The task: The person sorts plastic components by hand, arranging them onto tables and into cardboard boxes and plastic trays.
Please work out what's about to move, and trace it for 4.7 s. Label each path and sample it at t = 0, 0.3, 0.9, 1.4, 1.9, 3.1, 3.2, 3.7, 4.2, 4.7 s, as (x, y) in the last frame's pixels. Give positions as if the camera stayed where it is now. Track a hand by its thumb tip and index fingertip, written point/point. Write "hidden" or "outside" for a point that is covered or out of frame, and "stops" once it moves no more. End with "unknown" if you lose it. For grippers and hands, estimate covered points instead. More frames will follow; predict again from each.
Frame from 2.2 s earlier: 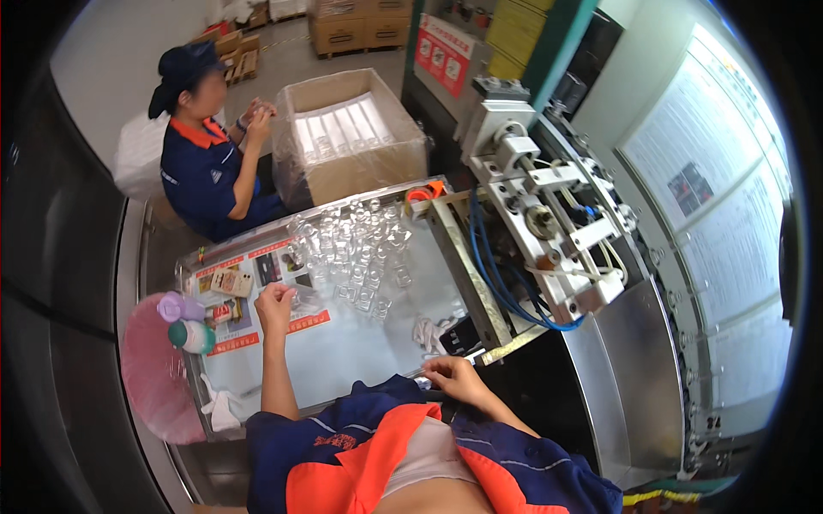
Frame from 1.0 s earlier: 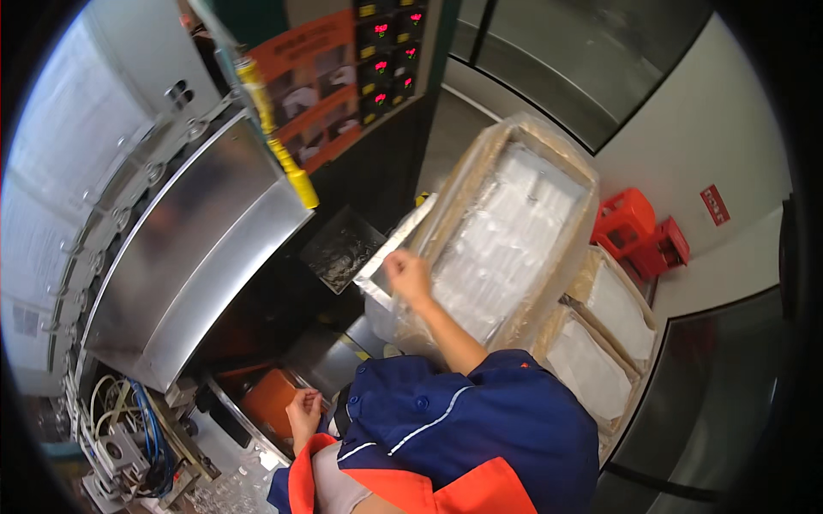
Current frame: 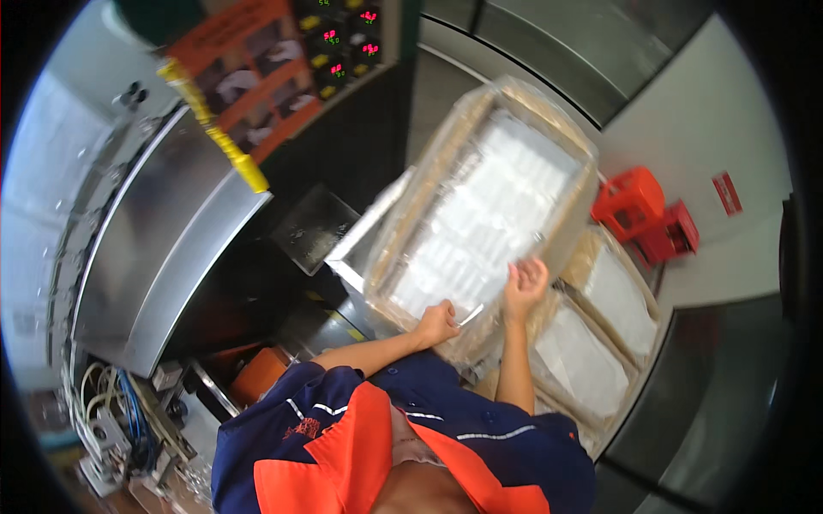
clear plastic tube: (531, 247) (537, 251) (315, 194) (263, 234) (191, 246) (135, 263) (90, 286) (61, 284) (44, 304) (44, 304)
clear plastic tube: (469, 316) (354, 224) (281, 271) (132, 351) (140, 329) (141, 334) (127, 348) (51, 338) (43, 340) hidden
clear square plastic bottle: hidden hidden hidden hidden hidden (44, 391) (44, 391) (44, 391) (44, 391) (48, 372)
left hand: (455, 327)/(448, 314) (349, 248)/(351, 247) (289, 286)/(289, 285) (153, 338)/(141, 349) (159, 320)/(148, 328) (157, 325)/(144, 332) (141, 328)/(128, 339) (63, 328)/(54, 346) (73, 351)/(53, 366) (61, 414)/(59, 431)
right hand: (510, 265)/(533, 257) (517, 265)/(534, 257) (322, 211)/(321, 204) (260, 251)/(258, 228) (200, 250)/(194, 237) (141, 281)/(135, 264) (100, 300)/(91, 287) (73, 293)/(66, 278) (59, 336)/(51, 330) (67, 379)/(48, 347)

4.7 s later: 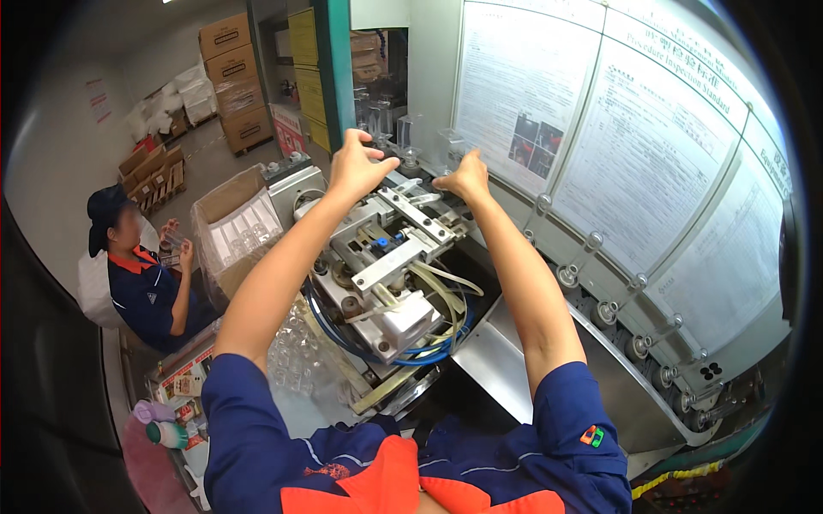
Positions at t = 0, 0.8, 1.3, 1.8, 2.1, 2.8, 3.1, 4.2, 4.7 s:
clear square plastic bottle: (449, 152) (499, 186) (339, 412) (292, 425) (301, 409) (255, 400) (237, 392) hidden hidden
clear square plastic bottle: (409, 135) (397, 114) (197, 338) (239, 360) (245, 358) hidden hidden hidden hidden
left hand: (396, 163)/(366, 141) (409, 138)/(382, 114) (203, 359)/(179, 338) (251, 376)/(253, 375) (255, 371)/(259, 368) (249, 400)/(247, 395) (229, 390)/(229, 381) outside outside
right hand: (436, 185)/(473, 157) (480, 232)/(516, 188) (398, 419)/(400, 389) (334, 428)/(327, 417) (320, 417)/(311, 406) (317, 424)/(310, 411) (364, 441)/(362, 436) outside outside

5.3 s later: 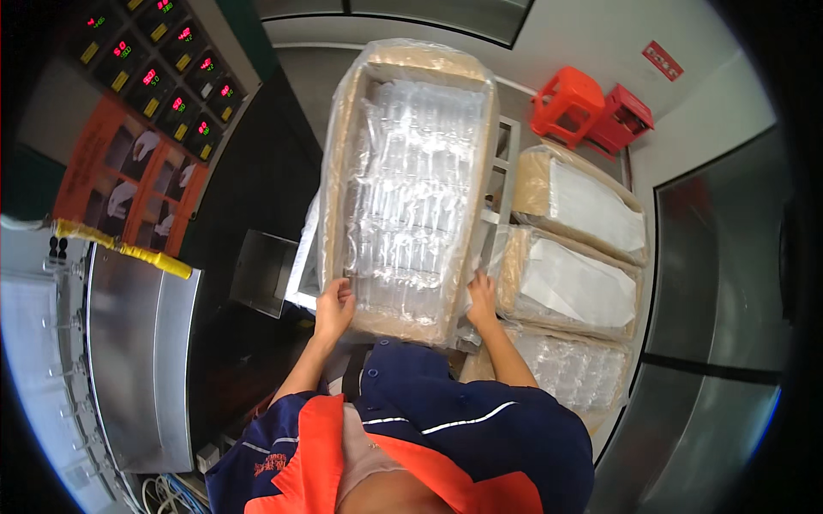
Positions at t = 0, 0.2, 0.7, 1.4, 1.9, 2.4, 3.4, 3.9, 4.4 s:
clear plastic film: (414, 206) (414, 206) (418, 195) (408, 194) (416, 212) (408, 197) (412, 240) (407, 252) (404, 228)
left hand: (358, 296)/(353, 277) (376, 275)/(378, 260) (388, 276)/(392, 268) (388, 260)/(383, 265) (416, 269)/(416, 254) (402, 264)/(389, 274) (397, 236)/(390, 248) (403, 251)/(405, 254) (418, 270)/(415, 272)
right hand: (471, 296)/(471, 278) (468, 305)/(471, 289) (467, 208)/(461, 195) (395, 222)/(401, 215) (413, 272)/(416, 268) (379, 148)/(400, 121) (435, 248)/(440, 240) (437, 227)/(432, 211) (396, 167)/(427, 142)

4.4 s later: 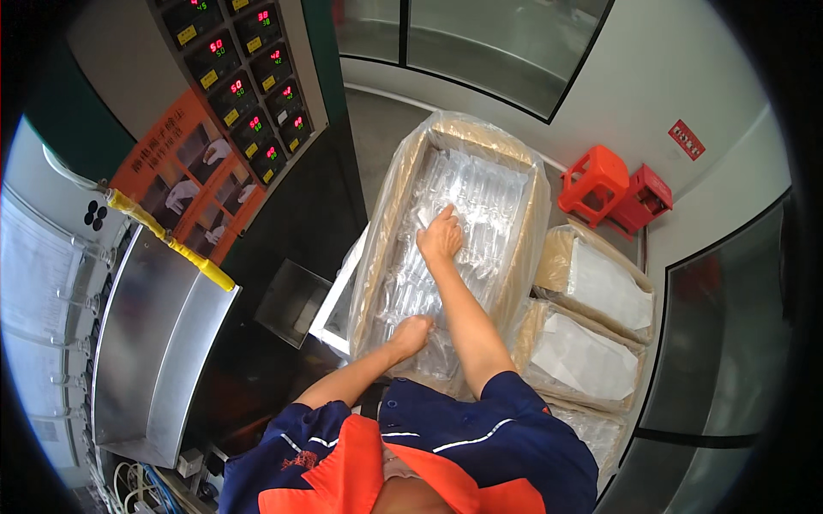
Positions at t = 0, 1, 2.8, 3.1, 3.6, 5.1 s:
clear plastic film: (431, 289) (443, 276) (454, 241) (453, 263) (466, 271) (445, 215)
left hand: (431, 327)/(428, 329) (443, 273)/(432, 272) (450, 233)/(446, 222) (462, 263)/(456, 264) (472, 276)/(471, 271) (454, 215)/(453, 207)
right hand: (424, 230)/(455, 210) (448, 305)/(456, 293) (458, 272)/(468, 260) (459, 285)/(472, 273) (466, 286)/(480, 275) (445, 236)/(454, 220)

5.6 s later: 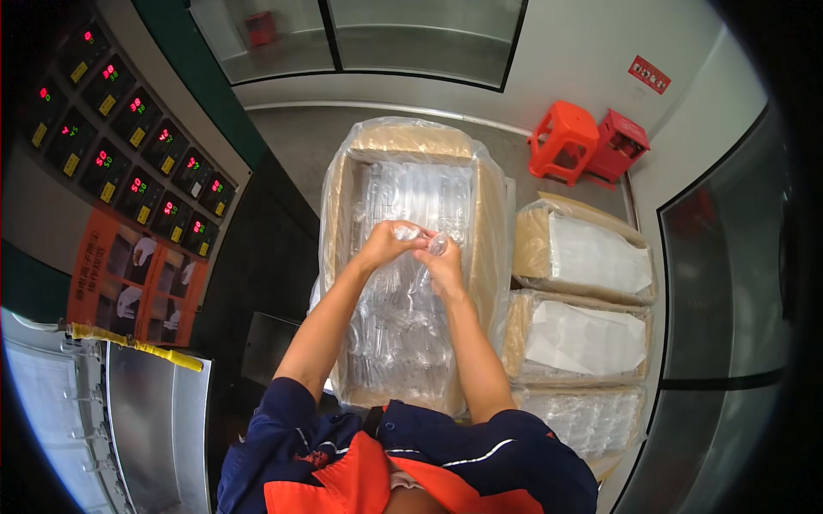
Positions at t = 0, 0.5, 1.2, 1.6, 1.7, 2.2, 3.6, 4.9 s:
clear plastic film: (414, 236) (409, 233) (373, 219) (414, 210) (400, 214) (426, 204) (323, 322) hidden
left hand: (422, 242)/(418, 232) (423, 235)/(419, 228) (377, 217)/(372, 217) (419, 212)/(416, 198) (415, 216)/(412, 208) (440, 207)/(432, 200) (332, 328)/(322, 312) (349, 321)/(337, 319)
right hand: (415, 253)/(423, 234) (417, 251)/(429, 223) (438, 215)/(457, 185) (420, 237)/(439, 213) (419, 240)/(436, 219) (429, 240)/(452, 212) (328, 331)/(318, 312) (431, 278)/(434, 261)

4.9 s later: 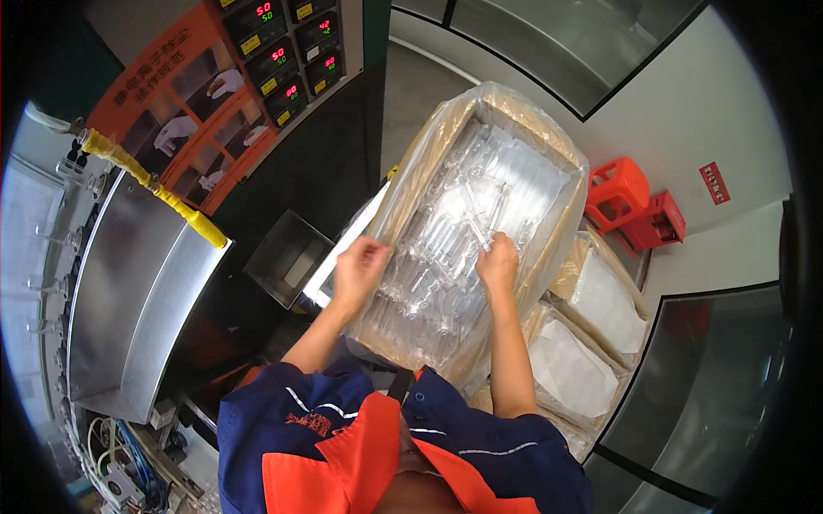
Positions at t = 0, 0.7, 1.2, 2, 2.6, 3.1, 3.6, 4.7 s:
clear plastic tube: hidden (313, 215) (254, 321) (41, 339) (44, 325) (44, 325) hidden hidden
clear plastic tube: (480, 234) (478, 264) (266, 228) (66, 276) (52, 268) (39, 300) hidden hidden
clear square plastic bottle: hidden hidden hidden (43, 388) (43, 388) (44, 398) outside outside
clear square plastic bottle: hidden hidden hidden hidden hidden hidden (52, 405) outside
left hand: (393, 258)/(379, 250) (311, 233)/(319, 230) (258, 335)/(261, 331) (57, 328)/(50, 348) (56, 360)/(54, 378) (57, 386)/(55, 412) outside outside
right hand: (482, 252)/(493, 238) (480, 289)/(479, 274) (277, 239)/(275, 235) (74, 295)/(63, 278) (66, 278)/(52, 257) (64, 371)/(55, 367) (63, 389)/(50, 370) outside

